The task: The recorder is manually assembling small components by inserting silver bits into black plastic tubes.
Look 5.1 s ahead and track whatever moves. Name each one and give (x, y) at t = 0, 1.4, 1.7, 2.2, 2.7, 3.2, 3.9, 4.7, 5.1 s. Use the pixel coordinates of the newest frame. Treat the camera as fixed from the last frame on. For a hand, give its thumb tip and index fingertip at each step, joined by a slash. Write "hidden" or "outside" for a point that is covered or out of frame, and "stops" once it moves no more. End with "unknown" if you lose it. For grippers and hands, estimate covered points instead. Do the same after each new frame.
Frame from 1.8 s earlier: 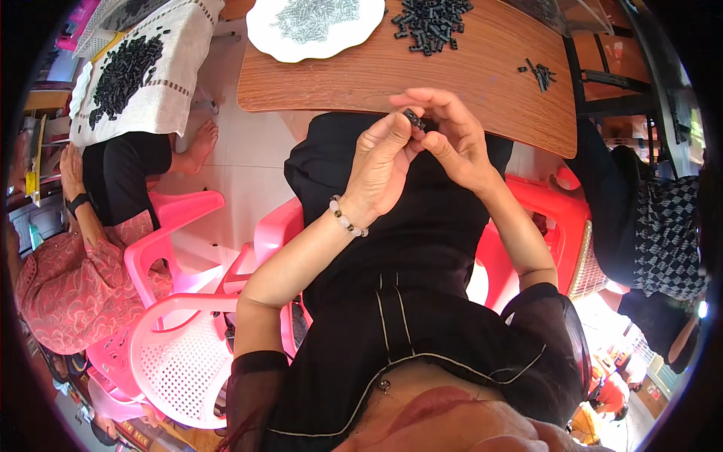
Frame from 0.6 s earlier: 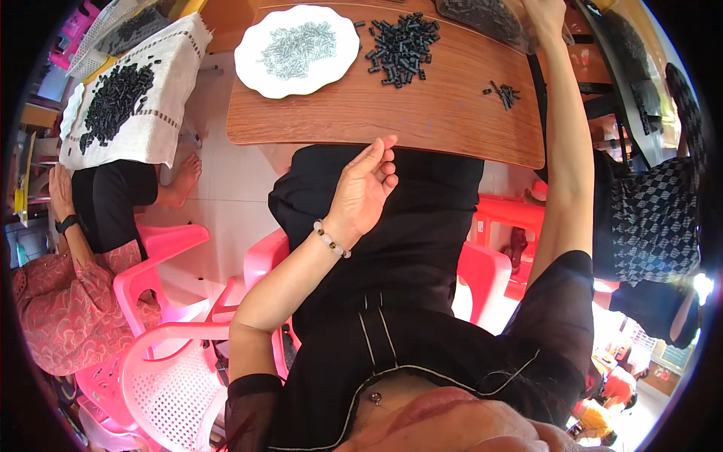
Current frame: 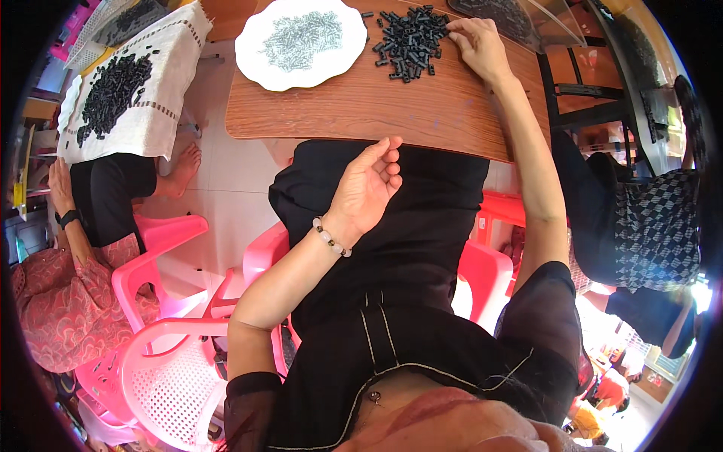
small silver spring: hidden hidden hidden hidden hidden (315, 53) (372, 124) hidden hidden
left hand: (383, 142)/(396, 143) (353, 121)/(373, 115) (359, 119)/(379, 121) (362, 119)/(382, 122) (362, 119)/(381, 122) (349, 113)/(370, 111) (355, 121)/(373, 119) stops
right hand: (454, 34)/(451, 25) (381, 106)/(375, 89) (321, 59)/(319, 55) (312, 54)/(314, 53) (309, 58)/(310, 56) (325, 54)/(328, 48) (384, 122)/(387, 116) (451, 75)/(453, 71) (447, 65)/(448, 60)

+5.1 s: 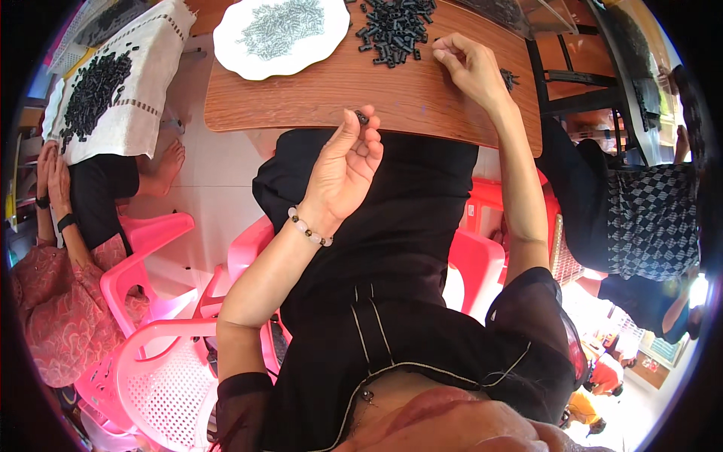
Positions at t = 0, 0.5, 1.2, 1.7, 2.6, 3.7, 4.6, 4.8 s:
thin black plastic insert: hidden hidden hidden hidden hidden (375, 91) (375, 115) (369, 121)
right hand: (440, 52)/(440, 47) (426, 40)/(426, 32) (413, 34)/(413, 28) (435, 29)/(431, 20) (414, 39)/(411, 34) (382, 96)/(379, 87) (383, 119)/(384, 113) (378, 127)/(381, 121)

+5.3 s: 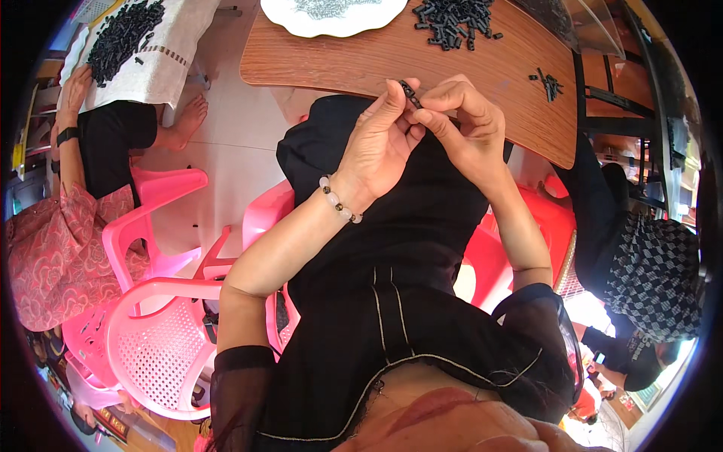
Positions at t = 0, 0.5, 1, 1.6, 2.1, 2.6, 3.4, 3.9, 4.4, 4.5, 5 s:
short black plastic tube: (407, 88) (410, 90) (414, 95) (424, 91) (425, 88) (423, 87) (428, 77) hidden hidden hidden hidden
thin black plastic insert: (416, 102) (418, 102) (419, 105) (430, 101) (431, 97) (428, 95) (440, 78) hidden hidden hidden hidden
left hand: (388, 81)/(413, 84) (394, 84)/(417, 88) (399, 93)/(419, 95) (407, 89)/(427, 93) (411, 82)/(432, 86) (407, 77)/(434, 82) (400, 73)/(425, 73) (403, 80)/(426, 81) (405, 83)/(421, 89) stops
right hand: (420, 116)/(426, 109) (423, 116)/(430, 110) (418, 114)/(425, 109) (427, 109)/(425, 76) (432, 99)/(422, 77) (427, 101)/(425, 73) (441, 84)/(451, 70) outside (532, 3)/outside (512, 17)/(508, 4) (496, 30)/(498, 22)

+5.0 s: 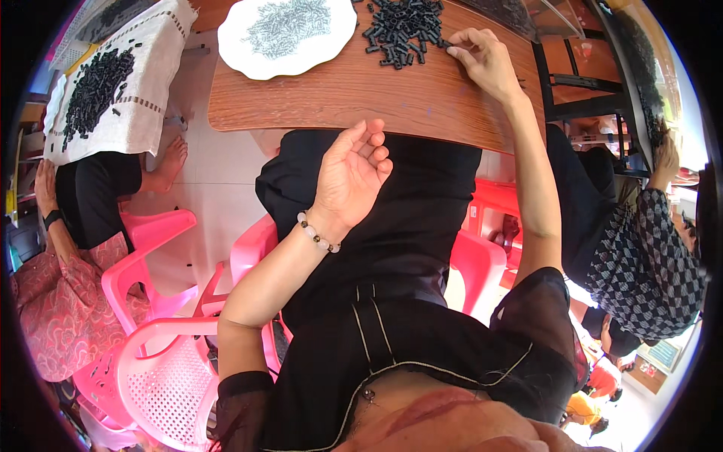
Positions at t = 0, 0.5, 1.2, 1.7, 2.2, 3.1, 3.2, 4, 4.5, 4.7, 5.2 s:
short black plastic tube: (445, 44) (389, 105) (373, 133) (387, 144) (363, 127) (378, 124) (380, 125) hidden hidden hidden hidden
left hand: (359, 124)/(375, 126) (371, 121)/(375, 100) (355, 117)/(375, 120) (377, 121)/(391, 129) (355, 107)/(369, 114) (364, 112)/(379, 120) (367, 112)/(382, 121) (384, 118)/(403, 132) (384, 120)/(401, 134) (395, 126)/(408, 142) (368, 132)/(388, 139)
right hand: (452, 50)/(453, 40) (404, 112)/(407, 96) (385, 145)/(390, 139) (396, 164)/(400, 155) (376, 180)/(379, 170) outside outside (310, 437)/(342, 402) (362, 347)/(335, 375) (415, 229)/(402, 251) (282, 33)/(269, 21)

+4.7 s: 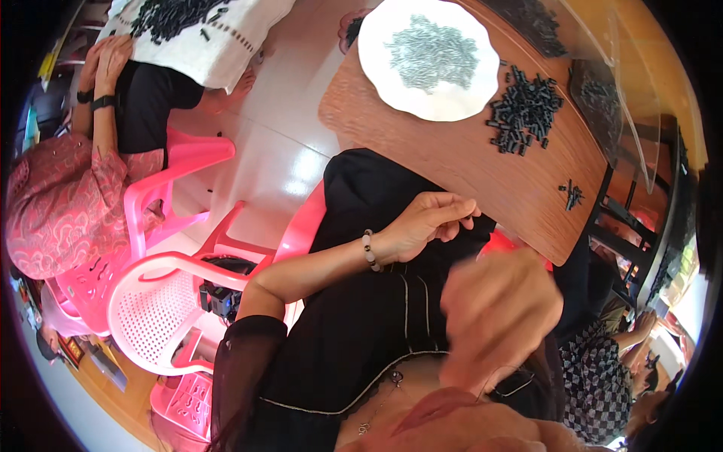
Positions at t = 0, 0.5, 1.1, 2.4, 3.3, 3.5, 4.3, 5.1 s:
short black plastic tube: hidden hidden (415, 191) (420, 114) (450, 85) (462, 124) (474, 180) (494, 196)
small silver spring: hidden hidden hidden hidden (466, 76) (488, 128) (486, 182) hidden
left hand: (474, 203)/(474, 216) (456, 203)/(465, 212) (411, 179)/(428, 185) (419, 100)/(433, 101) (453, 80)/(458, 77) (456, 114)/(474, 106) (480, 158)/(496, 142) (477, 175)/(494, 183)
right hand: (492, 354)/(476, 351) (431, 71)/(425, 51) (458, 53)/(453, 44) (453, 59)/(452, 54) (476, 85)/(474, 82) (501, 135)/(499, 125) (498, 186)/(503, 178) (500, 207)/(512, 202)

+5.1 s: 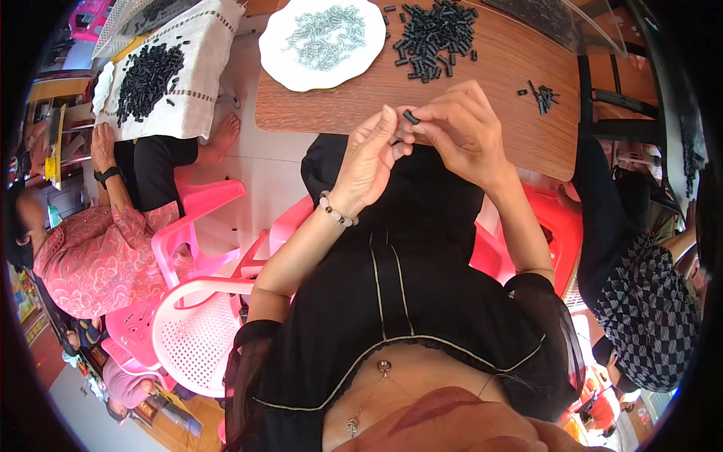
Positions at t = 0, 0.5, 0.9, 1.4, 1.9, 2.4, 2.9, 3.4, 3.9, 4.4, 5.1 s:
short black plastic tube: (411, 118) (408, 123) (405, 132) (412, 134) (405, 135) (405, 131) stops
left hand: (383, 106)/(414, 109) (392, 117)/(409, 113) (392, 125)/(409, 126) (397, 126)/(416, 127) (396, 129)/(413, 134) (394, 124)/(410, 131) unknown
right hand: (424, 126)/(424, 113) (418, 134)/(421, 116) (416, 140)/(418, 116) (418, 143)/(419, 125) (424, 136)/(424, 113) (427, 57)/(420, 24) (454, 71)/(447, 38) (454, 84)/(439, 61) (460, 65)/(456, 55) (446, 52)/(441, 42) (439, 48)/(443, 43)

